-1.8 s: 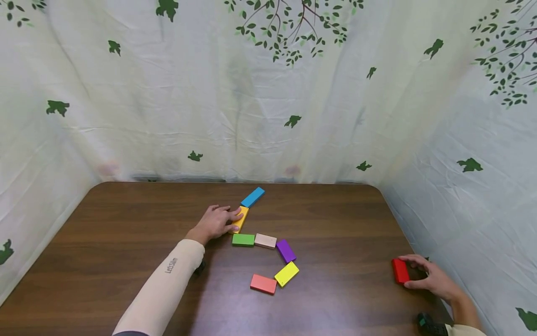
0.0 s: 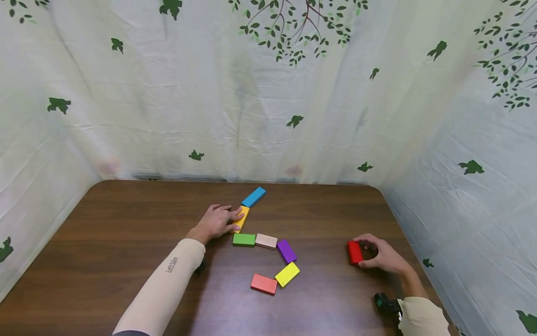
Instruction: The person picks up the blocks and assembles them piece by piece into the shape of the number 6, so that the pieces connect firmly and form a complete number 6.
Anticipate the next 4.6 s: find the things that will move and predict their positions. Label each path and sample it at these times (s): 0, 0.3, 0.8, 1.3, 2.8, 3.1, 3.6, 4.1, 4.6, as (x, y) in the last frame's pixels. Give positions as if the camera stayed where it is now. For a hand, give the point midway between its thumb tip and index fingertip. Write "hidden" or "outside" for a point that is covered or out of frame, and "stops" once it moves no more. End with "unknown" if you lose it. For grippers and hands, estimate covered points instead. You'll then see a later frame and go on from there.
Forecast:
red block: (355, 252) (341, 247) (321, 242) (302, 241) (259, 251) (253, 255) (243, 262) (237, 270) (236, 275)
right hand: (347, 252) (333, 247) (314, 241) (294, 239) (252, 250) (245, 253) (235, 261) (230, 268) (230, 273)

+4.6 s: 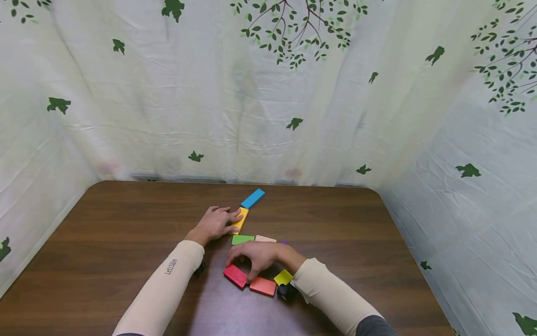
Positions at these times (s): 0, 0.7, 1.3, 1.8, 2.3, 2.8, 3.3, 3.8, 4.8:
right hand: (230, 274) (227, 277) (228, 279) (230, 275) (243, 273) (253, 279) (253, 284) stops

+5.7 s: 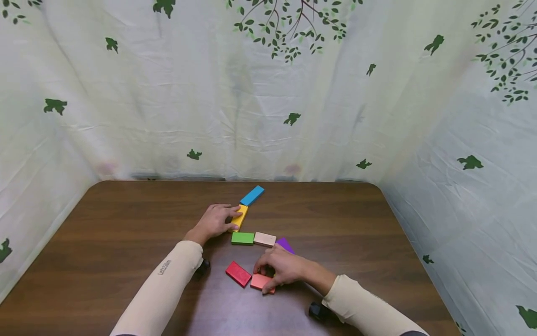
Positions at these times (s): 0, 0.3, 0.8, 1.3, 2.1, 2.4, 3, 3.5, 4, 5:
red block: (238, 274) (238, 274) (238, 274) (238, 274) (238, 274) (239, 274) (239, 274) (236, 273) (227, 264) (217, 244)
left hand: (233, 221) (233, 222) (232, 230) (230, 257) (231, 271) (231, 272) (231, 273) (228, 273) (218, 263) (208, 245)

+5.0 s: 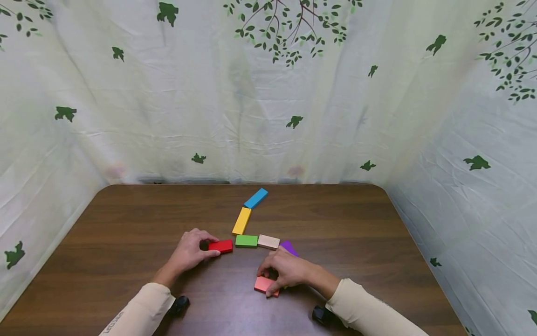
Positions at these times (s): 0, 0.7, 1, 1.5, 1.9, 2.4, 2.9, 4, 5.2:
left hand: (212, 247) (213, 244) (214, 245) (216, 248) (215, 249) (214, 249) (216, 249) (217, 249) (223, 234)

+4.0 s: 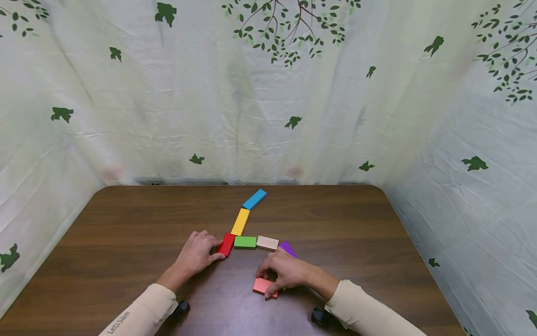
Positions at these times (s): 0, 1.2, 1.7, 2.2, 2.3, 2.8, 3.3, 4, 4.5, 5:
salmon pink block: (265, 287) (265, 287) (265, 287) (265, 287) (265, 287) (265, 287) (265, 287) (264, 287) (260, 287) (249, 284)
left hand: (215, 250) (221, 235) (227, 233) stops

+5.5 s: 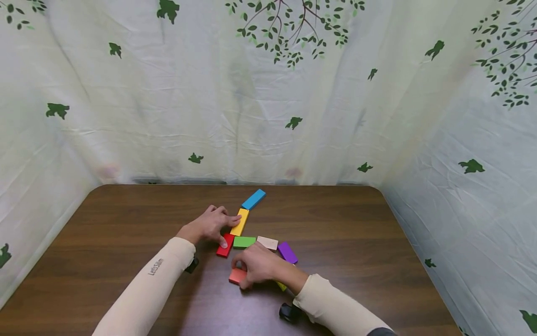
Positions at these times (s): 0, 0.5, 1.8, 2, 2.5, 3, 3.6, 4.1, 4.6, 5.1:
salmon pink block: (241, 278) (230, 272) (224, 268) stops
right hand: (229, 276) (219, 271) (212, 265) (212, 264) (212, 263) (212, 263) (212, 263) (212, 263) (228, 262) (254, 269)

